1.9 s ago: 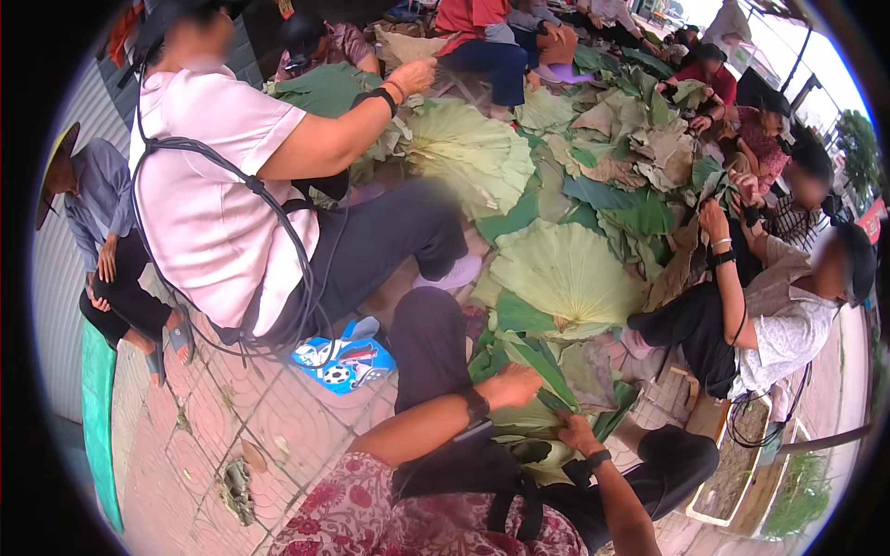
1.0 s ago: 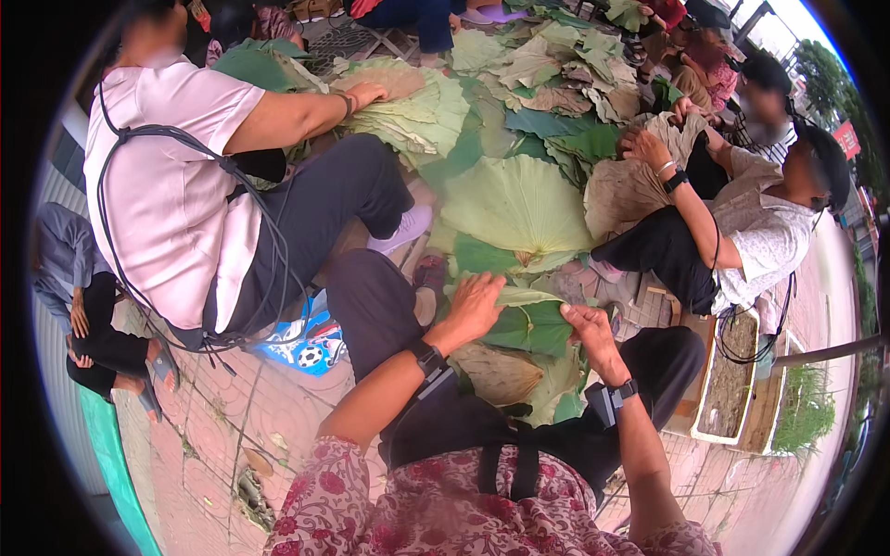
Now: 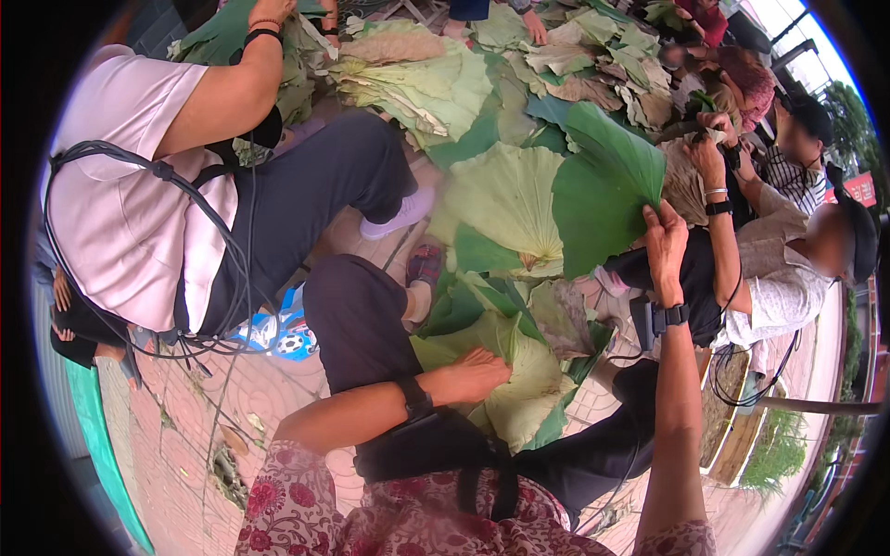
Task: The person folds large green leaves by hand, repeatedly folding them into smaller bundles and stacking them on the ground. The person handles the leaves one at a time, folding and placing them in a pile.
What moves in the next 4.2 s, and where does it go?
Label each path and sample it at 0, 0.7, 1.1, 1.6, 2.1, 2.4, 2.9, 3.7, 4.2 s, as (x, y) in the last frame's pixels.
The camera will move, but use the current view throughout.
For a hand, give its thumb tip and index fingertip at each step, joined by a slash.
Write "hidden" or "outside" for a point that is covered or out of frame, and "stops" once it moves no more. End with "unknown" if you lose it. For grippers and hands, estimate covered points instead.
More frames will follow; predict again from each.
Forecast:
green lotus leaf with pale underside: (605, 188) (527, 204) (527, 204) (527, 204) (527, 204) (527, 204) hidden hidden hidden
bright green lotus leaf: (466, 347) (476, 322) (472, 335) (466, 339) (511, 327) (566, 274) (540, 181) (535, 204) (535, 204)
dark green lotus leaf with cream underside: (531, 389) (531, 389) (531, 389) (531, 389) (531, 389) (531, 389) (531, 389) (504, 378) (498, 387)
left hand: (479, 381)/(492, 375) (470, 375)/(486, 364) (460, 354)/(474, 344) (498, 342)/(506, 327) (481, 369)/(478, 350) (461, 376)/(466, 365) (459, 387)/(475, 369) (462, 362)/(465, 346) (501, 374)/(517, 332)
right hand: (642, 210)/(638, 199) (519, 316)/(522, 306) (506, 342)/(509, 324) (500, 354)/(507, 341) (567, 305)/(550, 321) (613, 224)/(602, 244) (541, 232)/(546, 211) (520, 337)/(529, 334) (521, 355)/(522, 332)

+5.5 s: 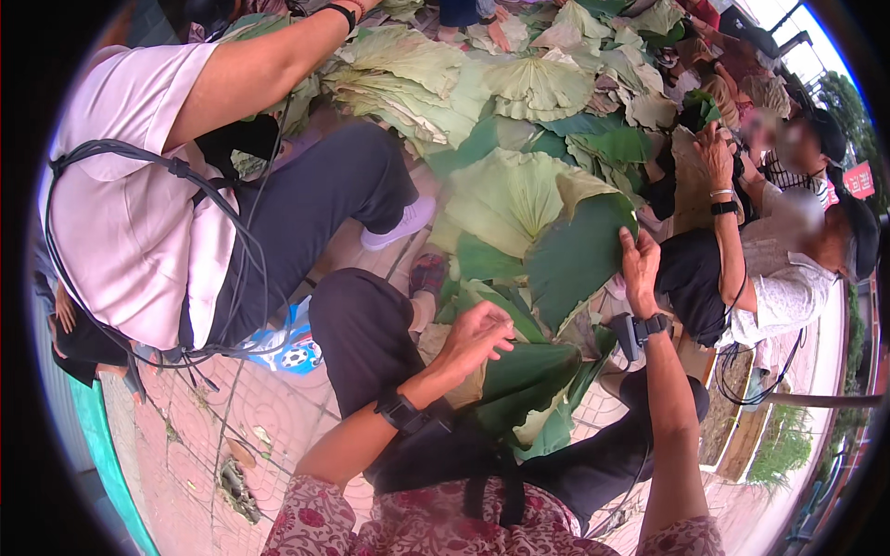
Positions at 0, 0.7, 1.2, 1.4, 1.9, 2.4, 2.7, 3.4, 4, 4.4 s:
dark green lotus leaf with cream underside: (580, 250) (530, 212) (533, 222) (533, 222) (533, 222) (533, 222) (533, 222) hidden hidden hidden
large yellow-green lotus leaf: (526, 382) (526, 382) (526, 382) (518, 383) (501, 385) (528, 380) (518, 330) (527, 200) (469, 222) (469, 222)
small tan lotus leaf: (448, 359) (448, 359) (448, 359) (448, 359) (448, 359) (448, 359) (448, 359) (448, 359) (447, 277) (483, 269)
left hand: (505, 320)/(500, 321) (512, 350)/(509, 350) (508, 323)/(505, 326) (509, 327)/(505, 326) (516, 334)/(505, 329) (521, 311)/(508, 307) (517, 322)/(505, 316) (517, 342)/(509, 330) (522, 353)/(517, 342) (524, 357)/(517, 350)
right hand: (620, 228)/(620, 235) (525, 272)/(534, 239) (561, 347)/(551, 340) (567, 366)/(555, 344) (554, 377)/(552, 366) (589, 339)/(584, 338) (584, 315)/(580, 303) (559, 238)/(556, 237) (474, 282)/(475, 292) (511, 277)/(510, 283)

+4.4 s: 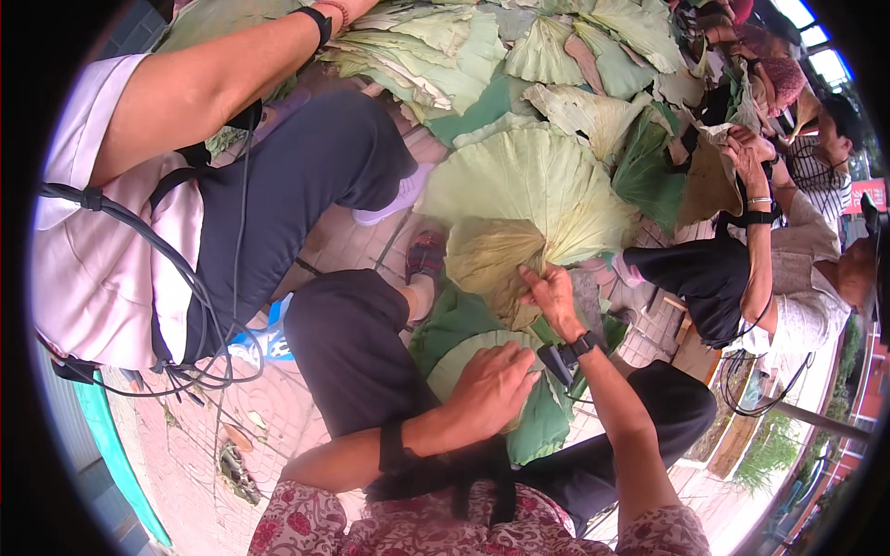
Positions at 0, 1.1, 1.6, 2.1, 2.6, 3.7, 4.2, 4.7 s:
small tan lotus leaf: (494, 264) (562, 181) stops
dry grey-brown lotus leaf: (572, 305) (570, 305) (590, 288) (601, 186) (569, 187) (638, 189) (573, 210) (575, 213)
bunch of folded pale green lotus leaves: hidden (513, 304) (513, 304) (513, 304) (513, 304) (513, 304) (513, 304) (491, 299)
left hand: (534, 376)/(527, 366) (527, 379)/(520, 370) (527, 378)/(524, 364) (501, 380)/(514, 356) (518, 377)/(517, 359) (487, 360)/(502, 341) (480, 371)/(489, 356) (498, 354)/(493, 342)
right hand: (523, 266)/(521, 271) (588, 342)/(600, 337) (635, 305)/(635, 307) (622, 221)/(628, 208) (553, 241)/(555, 223) (624, 196)/(628, 185) (547, 258)/(549, 247) (528, 329)/(537, 323)

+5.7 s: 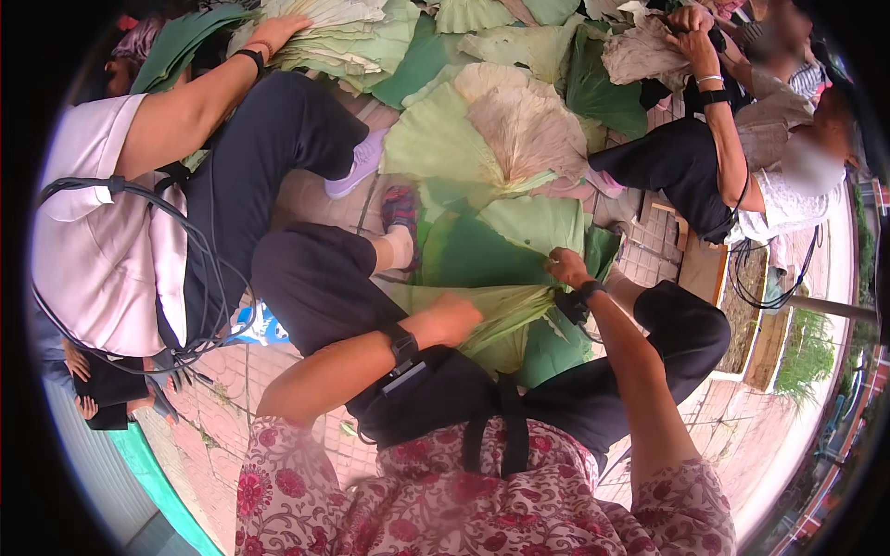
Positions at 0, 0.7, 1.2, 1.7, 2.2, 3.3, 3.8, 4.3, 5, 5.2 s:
bunch of folded pale green lotus leaves: (489, 306) (479, 305) (465, 255) (457, 249) (465, 254) (487, 240) (475, 251) (512, 250) (437, 242) (431, 230)
broad green lotus leaf with pale veins: (473, 250) (473, 251) (535, 127) (444, 158) stops
blue-green lotus leaf: (535, 222) (534, 230) (557, 232) (528, 119) (528, 119) (528, 119) hidden hidden hidden hidden
large light green lotus leaf: hidden hidden hidden hidden (495, 232) (521, 17) (498, 107) stops
left hand: (452, 330)/(463, 330) (482, 349)/(502, 305) (542, 325)/(540, 283) (521, 259)/(532, 272) (502, 269)/(510, 269) (516, 294)/(505, 314) (504, 310)/(491, 326) (486, 267)/(486, 268) (496, 267)/(501, 277) (492, 257)/(502, 270)
right hand: (540, 265)/(544, 257) (528, 295)/(526, 283) (602, 230)/(603, 212) (523, 282)/(521, 259) (527, 249)/(518, 264) (527, 79)/(531, 73) (495, 207)/(498, 196) (553, 227)/(536, 216) (489, 305)/(501, 258) (496, 301)/(501, 258)

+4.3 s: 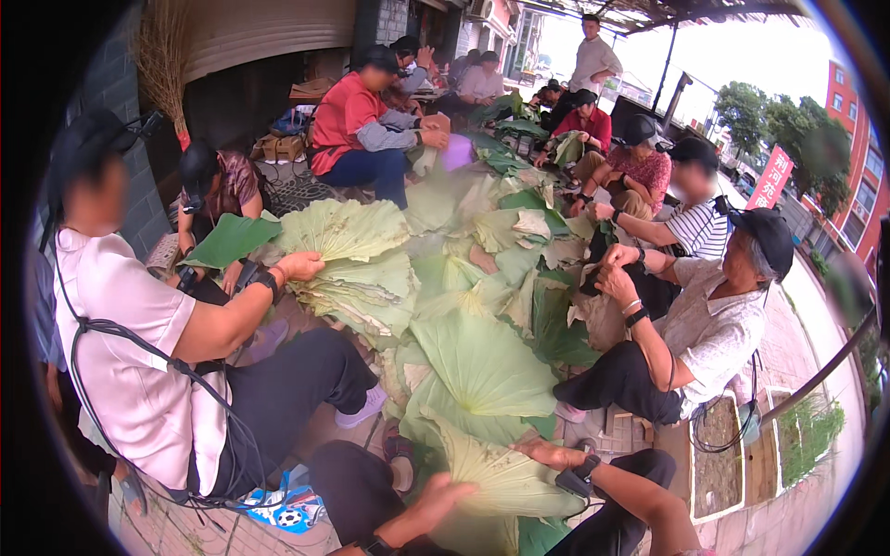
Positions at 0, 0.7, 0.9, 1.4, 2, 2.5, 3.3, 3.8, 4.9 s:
bunch of folded pale green lotus leaves: (494, 475) (438, 471) (433, 462) (442, 471) (441, 443) (439, 420) (455, 452) (457, 466) (485, 471)
spotted yellowish lotus leaf: hidden hidden hidden hidden hidden (473, 298) (509, 226) (560, 382) hidden
left hand: (475, 487)/(474, 488) (483, 486)/(487, 494) (480, 479)/(487, 489) (480, 490)/(481, 494) (464, 461)/(475, 459) (437, 466)/(437, 463) (436, 476)/(441, 476) (456, 482)/(458, 483) (490, 468)/(491, 474)
right hand: (526, 455)/(511, 449) (480, 511)/(486, 481) (484, 508)/(486, 480) (503, 490)/(482, 488) (477, 485)/(473, 461) (488, 321)/(494, 322) (524, 227)/(525, 230) (583, 363)/(576, 364) (544, 444)/(547, 452)

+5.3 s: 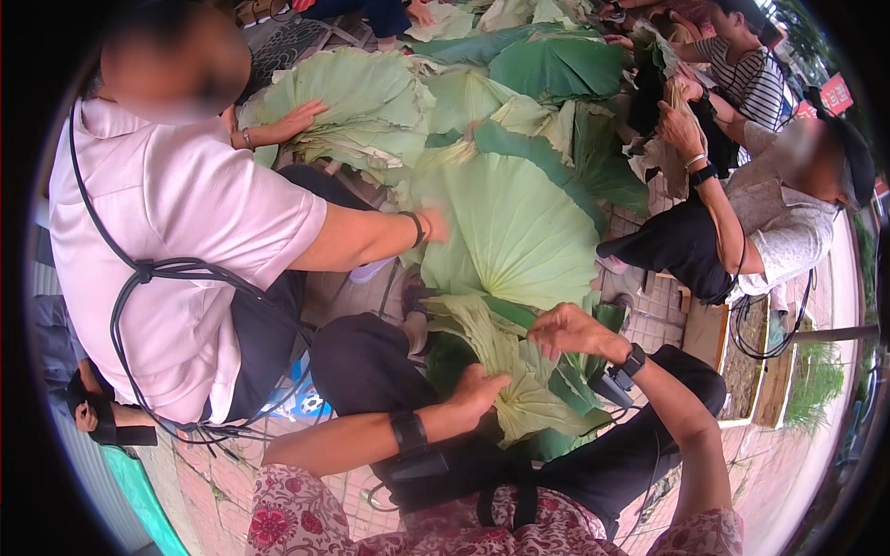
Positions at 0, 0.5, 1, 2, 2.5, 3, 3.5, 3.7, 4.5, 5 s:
bunch of folded pale green lotus leaves: (512, 375) (505, 358) (510, 354) (472, 334) (497, 336) (503, 335) (504, 333) (510, 331) (505, 353) (486, 343)
blue-green lotus leaf: (535, 153) (535, 153) (535, 153) (535, 153) (547, 192) (541, 187) (576, 154) (601, 168) (511, 250) (495, 244)
large light green lotus leaf: (512, 229) (536, 222) (605, 200) hidden hidden hidden hidden hidden hidden hidden
left hand: (512, 375)/(505, 378) (516, 387)/(512, 394) (523, 379)/(519, 383) (503, 334)/(514, 345) (508, 373)/(509, 375) (526, 379)/(524, 382) (526, 380)/(525, 383) (526, 370)/(527, 370) (524, 379)/(522, 380) (491, 398)/(490, 398)
right hand: (534, 347)/(525, 332) (509, 297)/(498, 281) (646, 208)/(648, 196) (520, 342)/(507, 335) (513, 239)/(522, 219) (523, 238)/(534, 212) (603, 164)/(609, 164) (625, 144)/(628, 140) (535, 189)/(529, 174) (506, 194)/(514, 155)

